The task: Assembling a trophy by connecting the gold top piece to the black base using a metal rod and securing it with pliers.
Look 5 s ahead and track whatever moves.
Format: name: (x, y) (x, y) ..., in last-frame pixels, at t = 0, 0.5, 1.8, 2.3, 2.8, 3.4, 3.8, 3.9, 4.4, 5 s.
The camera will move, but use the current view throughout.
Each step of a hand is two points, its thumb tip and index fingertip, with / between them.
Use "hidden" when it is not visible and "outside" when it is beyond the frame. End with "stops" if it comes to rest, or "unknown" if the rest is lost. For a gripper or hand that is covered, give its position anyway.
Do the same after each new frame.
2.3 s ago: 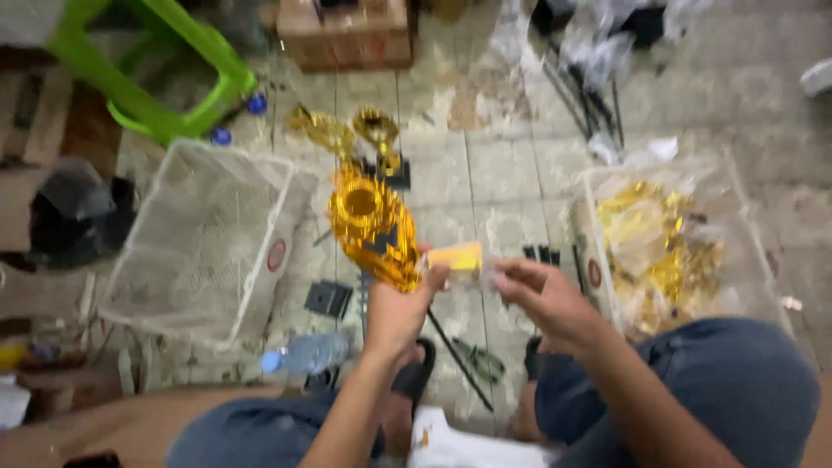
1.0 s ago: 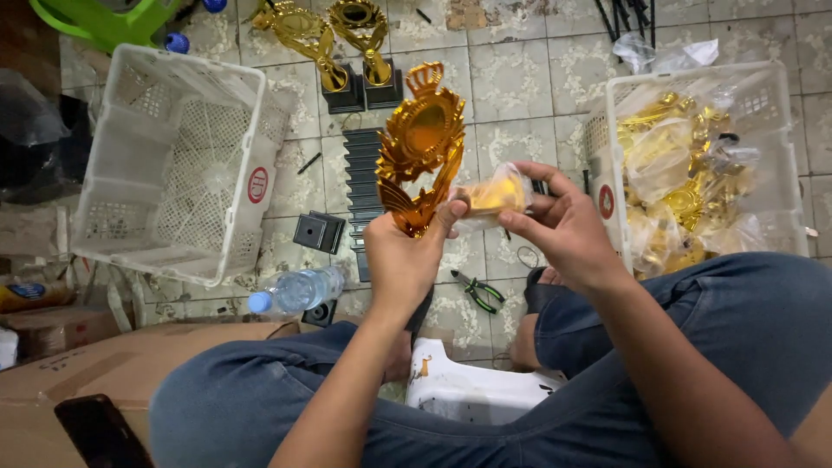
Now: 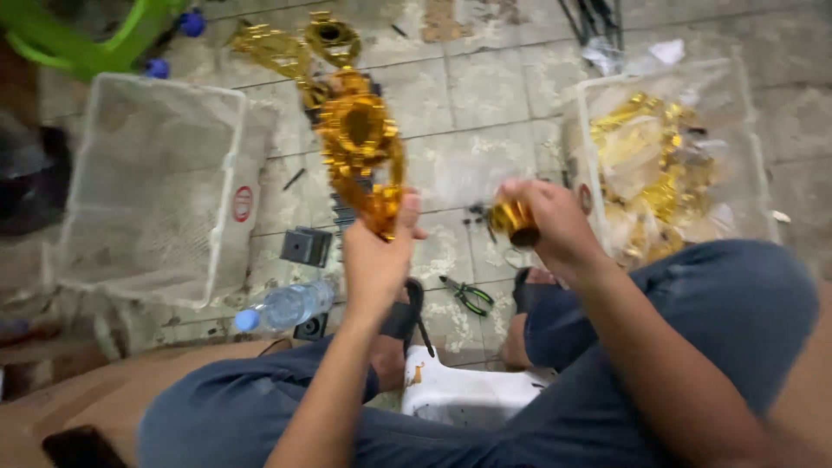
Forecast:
gold trophy top with black rod: (361, 146) (337, 153) (198, 184) (147, 213) (150, 202) (204, 198) (275, 183) (299, 181) (340, 149) (348, 136)
gold cone-shaped stem: (515, 221) (609, 198) (704, 131) (502, 175) (499, 187) (465, 206) (453, 230) (448, 233) (452, 240) (432, 260)
left hand: (411, 197)/(411, 207) (397, 201)/(404, 185) (302, 192)/(284, 152) (248, 193)/(267, 169) (261, 183)/(258, 157) (317, 190)/(334, 161) (374, 200)/(380, 162) (392, 202)/(407, 175) (433, 209)/(451, 198) (405, 196)/(430, 227)
right hand: (508, 184)/(509, 197) (642, 184)/(638, 216) (728, 110)/(713, 105) (525, 166)/(525, 135) (522, 186)/(518, 155) (472, 237)/(476, 175) (445, 254)/(444, 207) (440, 259)/(439, 211) (441, 270)/(441, 215) (421, 289)/(417, 237)

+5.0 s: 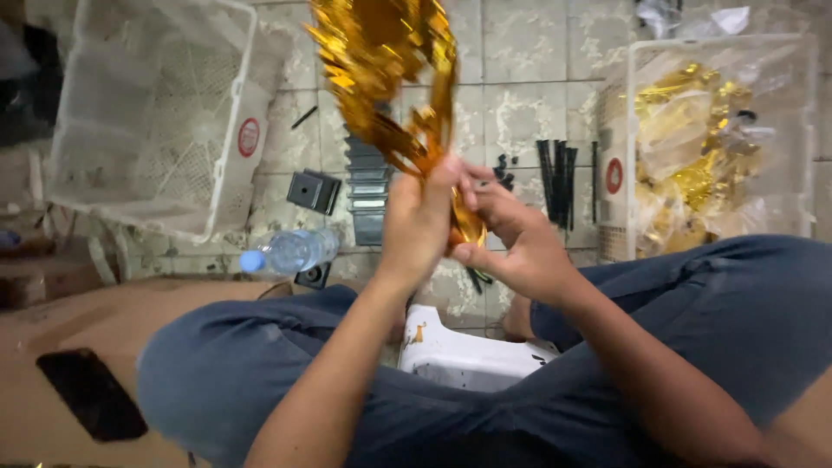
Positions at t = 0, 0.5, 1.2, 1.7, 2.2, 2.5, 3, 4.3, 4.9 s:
gold trophy top with black rod: (390, 65) outside outside outside outside outside (39, 71) (265, 93) (278, 119)
gold cone-shaped stem: (465, 221) outside hidden hidden (6, 209) (174, 199) (342, 214) (476, 224) (479, 206)
black hollow trophy base: (313, 191) (313, 191) (301, 197) (295, 160) (445, 161) (452, 238) (482, 260) (526, 238) (531, 230)
left hand: (446, 145)/(468, 183) outside outside (70, 134)/(123, 93) outside (30, 112)/(97, 133) (263, 139)/(302, 169) (405, 209)/(469, 161) (425, 195)/(449, 142)
right hand: (449, 251)/(451, 194) (439, 239)/(432, 225) (298, 213)/(292, 175) (290, 183)/(292, 151) (433, 180)/(410, 97) (458, 278)/(442, 193) (477, 304)/(469, 217) (495, 276)/(522, 180) (490, 256)/(540, 176)

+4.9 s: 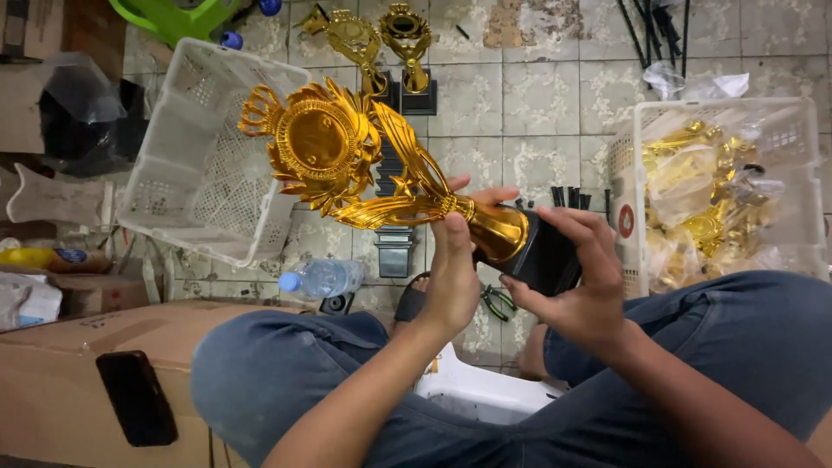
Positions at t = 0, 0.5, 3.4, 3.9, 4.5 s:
gold trophy top with black rod: (338, 153) (355, 142) hidden hidden (387, 233)
black hollow trophy base: (542, 256) (546, 260) (458, 278) (492, 288) (512, 229)
left hand: (450, 216)/(471, 178) (541, 256)/(476, 192) (439, 241)/(451, 252) (462, 236)/(492, 245) (450, 190)/(481, 207)
right hand: (505, 277)/(548, 208) (515, 268)/(545, 213) (637, 430)/(672, 448) (781, 321)/(821, 301) unknown

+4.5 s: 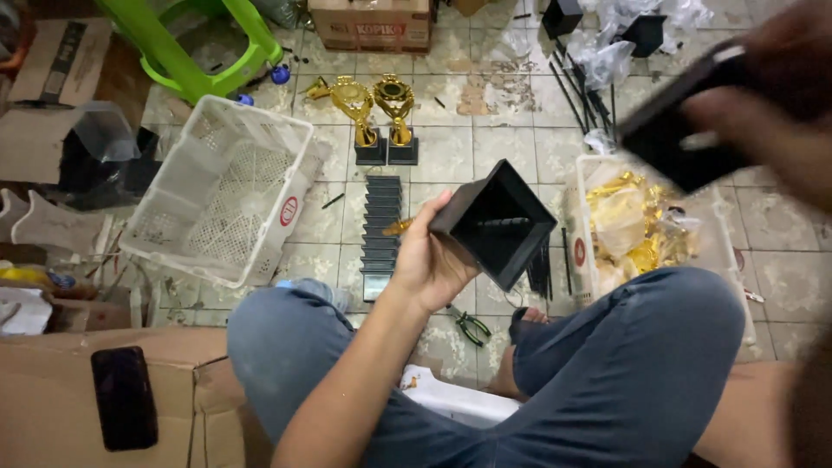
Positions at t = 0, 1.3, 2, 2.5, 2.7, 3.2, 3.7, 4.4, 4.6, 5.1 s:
gold trophy top with black rod: (398, 227) (352, 232) (373, 248) (372, 246) (372, 245) (369, 242) (373, 246) (361, 239) (360, 241) (368, 243)
gold cone-shaped stem: hidden (409, 247) hidden hidden hidden hidden hidden (391, 242) (389, 242) hidden
black hollow trophy base: (497, 224) (473, 264) (461, 256) stops
black square bottom plate: hidden (544, 242) (563, 235) (551, 243) (572, 233) (539, 250) (556, 237) (535, 248) (533, 242) (552, 228)
left hand: (448, 194)/(472, 206) (437, 238)/(412, 237) (416, 232)/(437, 241) (415, 230)/(435, 241) (412, 228)/(434, 237) (412, 227)/(434, 236) (413, 228)/(435, 239) (412, 227)/(425, 233) stops

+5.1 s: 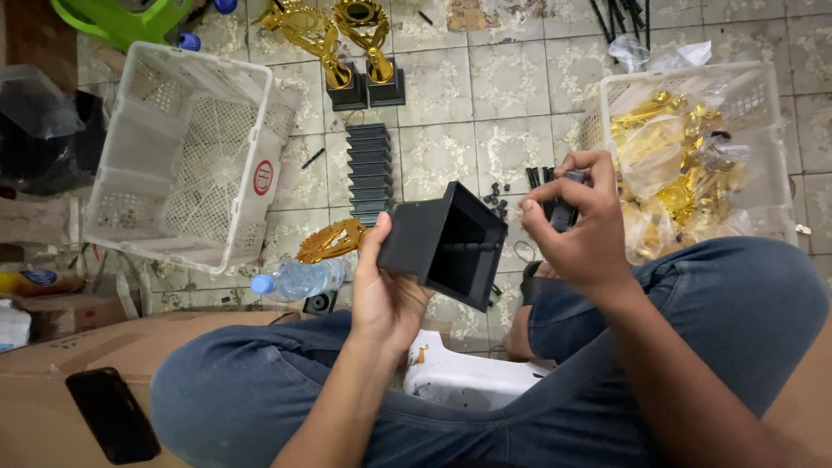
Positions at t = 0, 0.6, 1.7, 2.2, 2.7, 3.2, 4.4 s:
gold trophy top with black rod: (331, 242) (334, 253) (336, 243) (342, 240) (328, 236) (350, 241) (368, 245)
black hollow trophy base: (446, 244) (439, 237) (452, 245) (463, 253) (467, 257) (467, 259) (454, 258)
black square bottom plate: (566, 203) (544, 225) (573, 208) (533, 261) (542, 261) (521, 269) (484, 263)
left hand: (384, 213)/(406, 224) (379, 213)/(413, 217) (393, 220)/(421, 218) (410, 223)/(428, 224) (417, 230)/(399, 232) (421, 228)/(433, 240) (414, 224)/(448, 224)
right hand: (524, 206)/(526, 204) (505, 220)/(492, 206) (545, 236)/(603, 129) (496, 276)/(511, 210) (521, 281)/(540, 215) (508, 314)/(528, 209) (469, 293)/(461, 247)

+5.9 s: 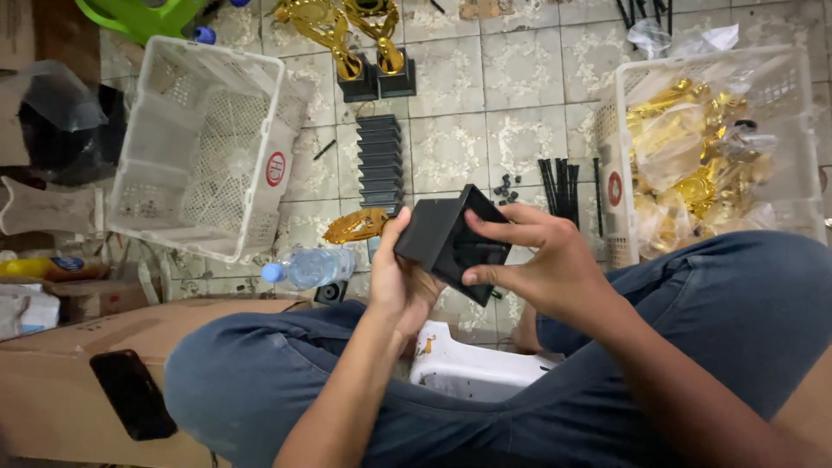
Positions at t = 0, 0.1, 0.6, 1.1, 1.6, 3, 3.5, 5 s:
gold trophy top with black rod: (356, 225) (354, 223) (193, 199) (250, 217) (268, 237) (295, 235) (289, 217) (295, 213)
gold cone-shaped stem: hidden hidden (381, 223) (314, 213) (304, 230) hidden (339, 212) (341, 210)
black hollow trophy base: (451, 242) (452, 245) (466, 238) (399, 209) (380, 212) (398, 193) (417, 203) (418, 209)
black square bottom plate: (473, 244) (475, 247) (461, 229) (443, 207) (414, 210) (424, 189) (454, 201) (452, 208)
green and black pliers: hidden hidden (479, 282) (479, 282) hidden (474, 231) (480, 237) (479, 248)
left hand: (407, 210)/(436, 222) (408, 211)/(434, 221) (435, 217)/(351, 195) (339, 187)/(336, 189) (324, 204)/(342, 207) (341, 179)/(370, 185) (363, 185)/(361, 200) (359, 192)/(355, 196)
right hand: (469, 282)/(474, 226) (469, 282)/(476, 225) (468, 262)/(463, 226) (491, 250)/(498, 233) (492, 299)/(506, 298) (489, 277)/(511, 273) (483, 282)/(504, 278) (479, 288)/(497, 282)

